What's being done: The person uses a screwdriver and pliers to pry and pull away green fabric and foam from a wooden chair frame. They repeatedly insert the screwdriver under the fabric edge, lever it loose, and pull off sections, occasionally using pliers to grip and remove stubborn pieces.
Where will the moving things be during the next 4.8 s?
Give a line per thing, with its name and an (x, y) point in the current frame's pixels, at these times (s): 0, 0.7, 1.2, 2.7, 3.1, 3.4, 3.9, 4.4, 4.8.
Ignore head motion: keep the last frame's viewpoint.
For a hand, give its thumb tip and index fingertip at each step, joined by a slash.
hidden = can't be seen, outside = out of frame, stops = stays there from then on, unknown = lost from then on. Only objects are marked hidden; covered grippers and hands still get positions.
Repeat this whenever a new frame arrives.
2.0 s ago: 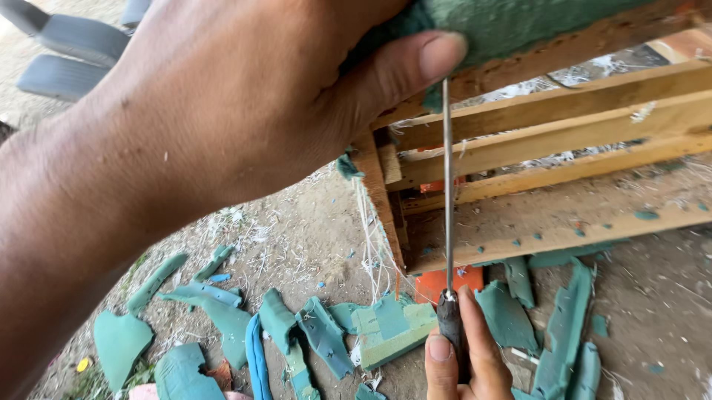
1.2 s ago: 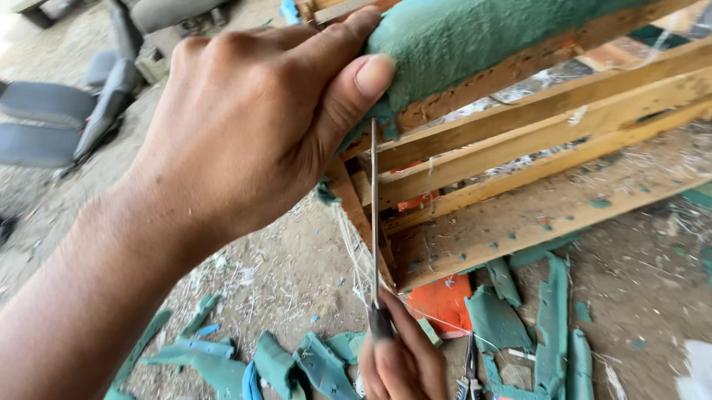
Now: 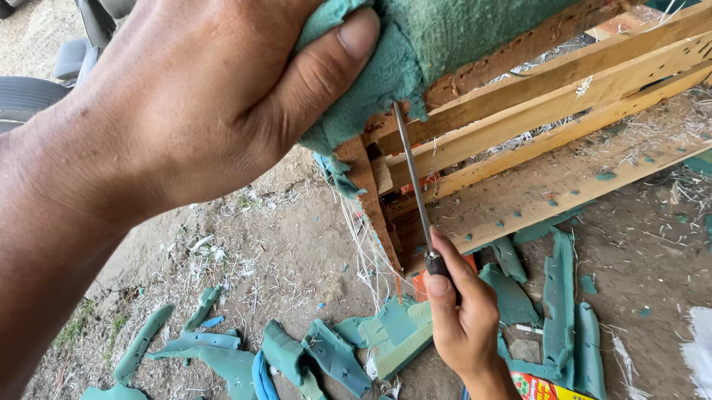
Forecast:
long screwdriver with black handle: (421, 206) (420, 214) (428, 207) (455, 212) (427, 201) (421, 207) (416, 155) (436, 198) (441, 206)
green foam padding strip: hidden (437, 30) hidden (436, 26) (439, 22) (441, 19) (442, 19) (449, 20) (442, 25)
right hand: (435, 276)/(439, 235) (440, 309)/(441, 263) (456, 306)/(460, 267) (480, 295)/(481, 246) (435, 286)/(444, 242) (425, 290)/(439, 245) (412, 204)/(422, 167) (446, 279)/(455, 238) (453, 285)/(464, 242)

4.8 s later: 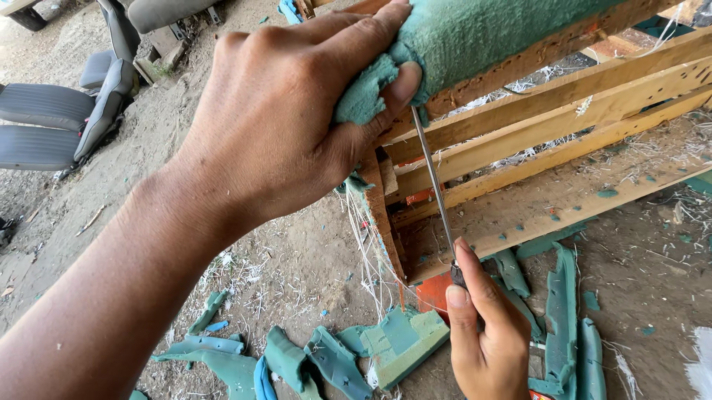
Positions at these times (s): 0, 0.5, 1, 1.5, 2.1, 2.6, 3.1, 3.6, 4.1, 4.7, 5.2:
long screwdriver with black handle: (444, 214) (408, 162) (490, 222) (438, 219) (433, 213) (417, 165) (421, 191) (417, 168) (464, 206) (452, 207) (420, 182)
green foam padding strip: (445, 47) (451, 37) (467, 34) (475, 47) (479, 34) (484, 29) (487, 29) (495, 15) (488, 23) (484, 21) (477, 26)
left hand: (400, 76)/(400, 5) (397, 77)/(397, 0) (403, 137)/outside (404, 68)/(396, 53) (421, 48)/(407, 36) (441, 40)/outside (429, 44)/outside (455, 86)/outside (457, 85)/outside (436, 65)/outside (453, 103)/outside
right hand: (454, 292)/(466, 250) (399, 208)/(405, 168) (466, 301)/(470, 245) (440, 305)/(453, 260) (436, 292)/(448, 251) (407, 227)/(422, 194) (418, 261)/(429, 216) (404, 213)/(413, 174) (452, 299)/(470, 255) (455, 286)/(469, 234) (408, 226)/(425, 192)

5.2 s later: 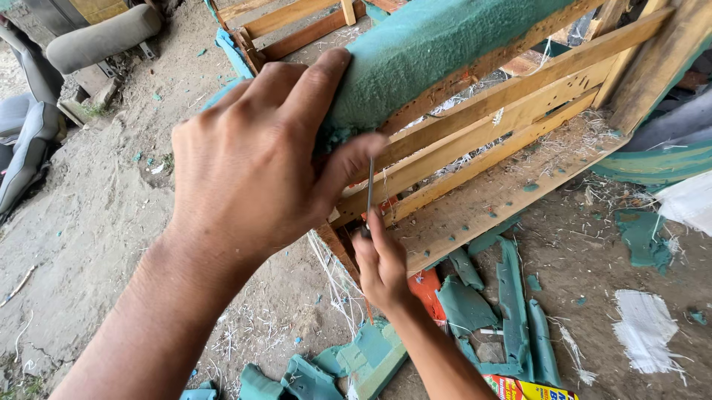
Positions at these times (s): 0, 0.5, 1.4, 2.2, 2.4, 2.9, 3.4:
long screwdriver with black handle: (369, 200) (402, 208) (367, 179) (387, 210) (392, 218) (343, 185) (413, 199)
green foam padding strip: (384, 76) (399, 70) (404, 68) (396, 80) (402, 69) (412, 59) (401, 58)
left hand: (376, 138)/(333, 52) (386, 118)/(343, 33) (375, 95)/(351, 41) (360, 82)/(342, 75) (365, 77)/(352, 41) (370, 168)/(335, 38) (354, 133)/(338, 39)
right hand: (364, 242)/(375, 209) (410, 277)/(417, 238) (362, 225)/(373, 196) (402, 282)/(404, 239) (398, 287)/(403, 241) (352, 236)/(358, 204) (411, 273)/(423, 227)

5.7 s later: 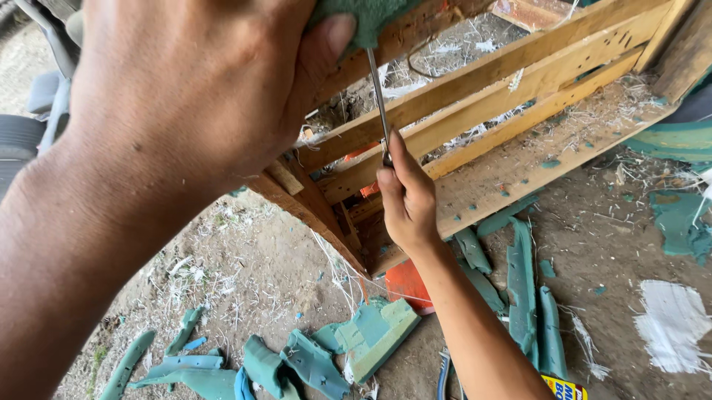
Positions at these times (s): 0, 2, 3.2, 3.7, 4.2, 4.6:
long screwdriver with black handle: (384, 119) (409, 161) (377, 139) (446, 164) (466, 166) (418, 169)
right hand: (382, 172)/(394, 133) (411, 253)/(429, 202) (372, 192)/(389, 139) (473, 266)/(468, 192) (486, 279)/(494, 225) (429, 261)/(439, 216)

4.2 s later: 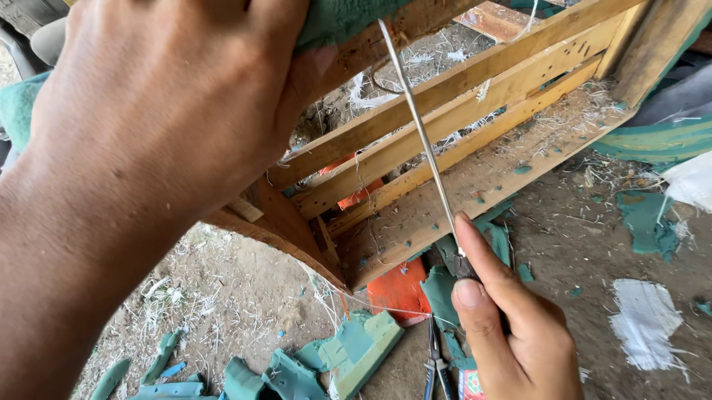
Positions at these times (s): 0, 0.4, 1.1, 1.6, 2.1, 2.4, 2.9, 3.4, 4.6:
long screwdriver with black handle: (436, 178) (389, 182) (352, 132) (450, 168) (417, 171) (389, 174) (380, 164) (371, 150) (358, 133)
green foam padding strip: (338, 14) (342, 18) (351, 7) (334, 13) (350, 13) (361, 13) (371, 1) outside outside
right hand: (461, 290)/(466, 235) (405, 275)/(413, 228) (351, 203)/(364, 162) (482, 262)/(480, 192) (436, 262)/(443, 213) (407, 256)/(413, 211) (389, 251)/(406, 196) (368, 228)/(384, 190) (350, 197)/(368, 152)

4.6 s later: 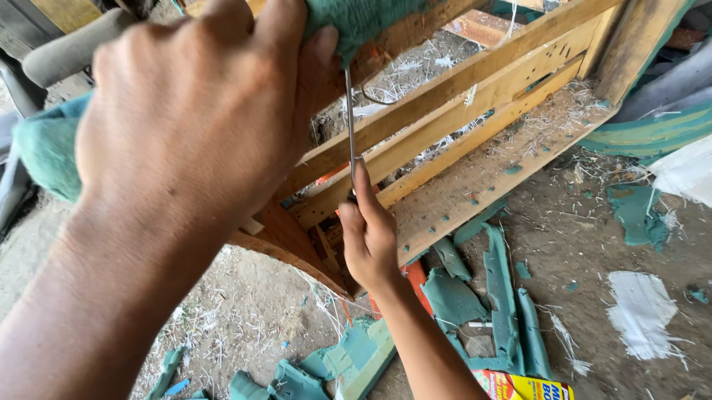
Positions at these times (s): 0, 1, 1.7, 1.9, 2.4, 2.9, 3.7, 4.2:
long screwdriver with black handle: (352, 142) (448, 180) (409, 180) (405, 174) (372, 149) (385, 158) (577, 63) (443, 165)
green foam padding strip: (356, 19) (387, 15) (389, 10) outside outside outside outside (385, 2)
left hand: (317, 46)/(264, 2) (330, 26)/(300, 1) (323, 4)/(314, 5) outside/(317, 10) outside/(306, 17) outside/(309, 31) (339, 80)/outside (357, 28)/outside
right hand: (347, 205)/(363, 160) (466, 267)/(475, 214) (430, 265)/(427, 214) (425, 263)/(423, 211) (374, 217)/(384, 174) (386, 213)/(398, 156) (555, 96)/(532, 14) (448, 253)/(456, 202)

